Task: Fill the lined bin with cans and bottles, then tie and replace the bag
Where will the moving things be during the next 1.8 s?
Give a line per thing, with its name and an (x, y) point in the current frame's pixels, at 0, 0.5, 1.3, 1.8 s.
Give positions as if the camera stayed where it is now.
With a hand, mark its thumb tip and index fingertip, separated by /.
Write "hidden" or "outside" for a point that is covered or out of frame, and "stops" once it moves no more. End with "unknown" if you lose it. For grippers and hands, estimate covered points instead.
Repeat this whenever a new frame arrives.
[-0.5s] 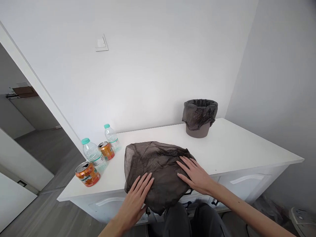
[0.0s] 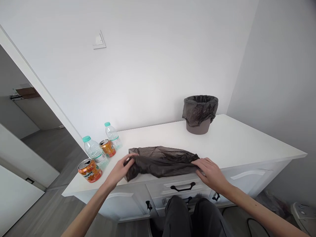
black plastic trash bag: (162, 162) (162, 159) (168, 167) (165, 169)
left hand: (134, 161)/(137, 157) (169, 163)/(169, 151) (172, 181)/(180, 180) (157, 196)/(157, 182)
right hand: (197, 169)/(190, 165) (181, 159)/(178, 150) (196, 172)/(182, 166) (157, 155)/(159, 151)

